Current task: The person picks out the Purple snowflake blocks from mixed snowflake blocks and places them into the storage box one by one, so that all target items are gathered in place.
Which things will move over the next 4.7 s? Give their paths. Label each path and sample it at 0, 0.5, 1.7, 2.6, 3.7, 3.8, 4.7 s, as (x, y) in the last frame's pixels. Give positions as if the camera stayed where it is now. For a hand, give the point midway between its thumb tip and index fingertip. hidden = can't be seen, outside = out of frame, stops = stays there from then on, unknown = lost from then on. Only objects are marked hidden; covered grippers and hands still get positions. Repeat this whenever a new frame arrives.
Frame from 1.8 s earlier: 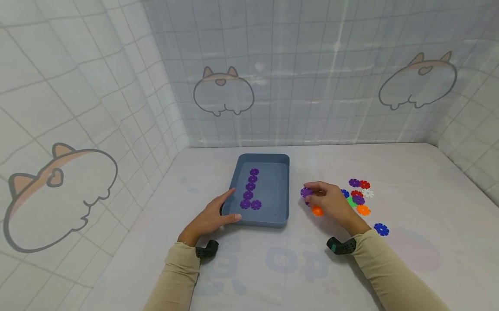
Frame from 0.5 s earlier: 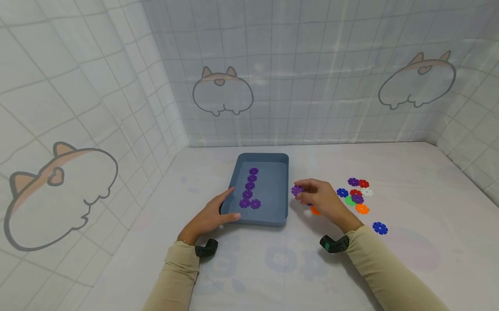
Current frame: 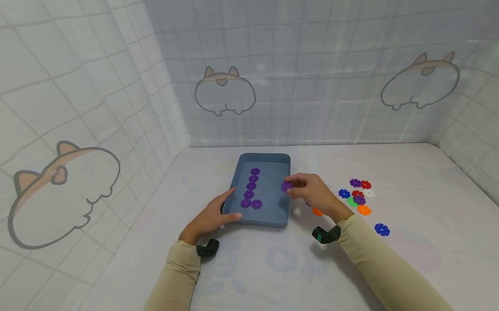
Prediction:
purple snowflake block: (286, 187) (269, 185) (262, 195) stops
right hand: (279, 186) (263, 186) (256, 194) (253, 194) (273, 178) (280, 179) (303, 197)

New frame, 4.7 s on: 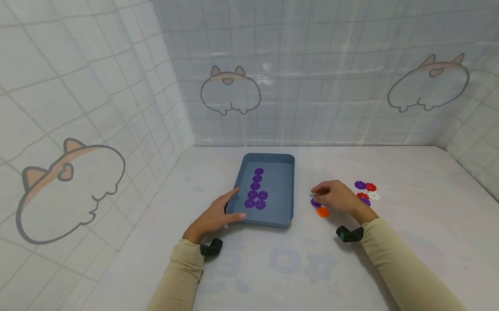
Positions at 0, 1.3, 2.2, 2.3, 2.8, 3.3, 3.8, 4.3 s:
purple snowflake block: (316, 202) (314, 199) (294, 181) (291, 179) (278, 174) (270, 177) (267, 183) (266, 185)
right hand: (308, 198) (307, 198) (287, 179) (286, 178) (271, 175) (264, 176) (262, 181) (260, 183)

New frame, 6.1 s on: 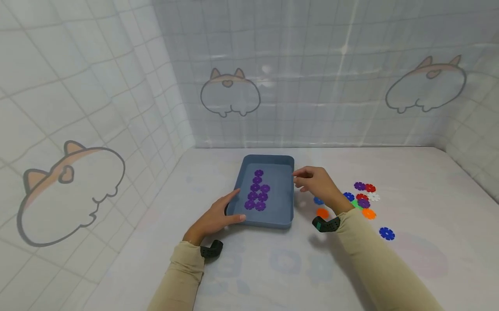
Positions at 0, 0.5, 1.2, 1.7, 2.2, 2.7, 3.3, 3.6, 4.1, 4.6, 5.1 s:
purple snowflake block: (364, 204) (364, 204) (364, 204) (364, 204) (362, 202) (362, 201) (361, 202) (362, 201) (363, 192) (358, 189) (352, 190)
right hand: (287, 177) (312, 184) (349, 188) (364, 195) (359, 203) (358, 205) (358, 206) (359, 202) (360, 189) (354, 188) (347, 189)

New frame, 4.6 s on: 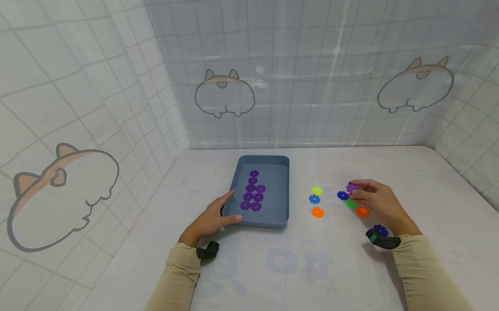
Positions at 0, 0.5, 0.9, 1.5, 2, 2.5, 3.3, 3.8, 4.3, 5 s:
purple snowflake block: (352, 187) (345, 189) (339, 190) (318, 186) (299, 180) (290, 177) (278, 170) (268, 170) (267, 170) (265, 177)
right hand: (347, 187) (341, 188) (335, 190) (313, 186) (295, 178) (285, 175) (272, 168) (262, 168) (260, 168) (259, 175)

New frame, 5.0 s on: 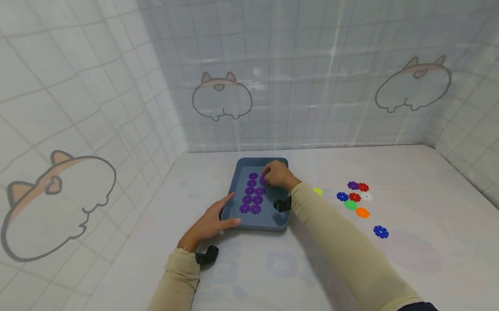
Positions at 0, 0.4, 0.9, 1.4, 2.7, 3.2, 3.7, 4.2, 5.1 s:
right hand: (258, 178) (256, 179) (256, 179) (256, 180) (259, 170) (287, 170) (324, 174) (349, 176) (348, 185)

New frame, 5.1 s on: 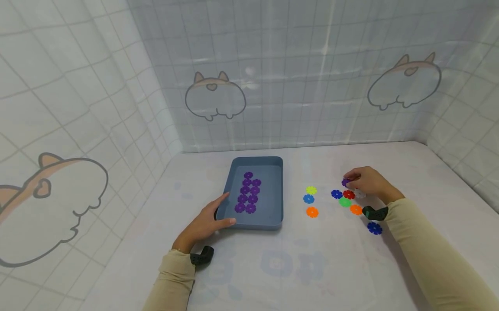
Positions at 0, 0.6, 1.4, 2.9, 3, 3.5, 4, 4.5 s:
purple snowflake block: (347, 182) (344, 181) (315, 172) (269, 166) (266, 166) (260, 171) stops
right hand: (342, 182) (340, 180) (311, 170) (263, 164) (260, 165) (255, 171) stops

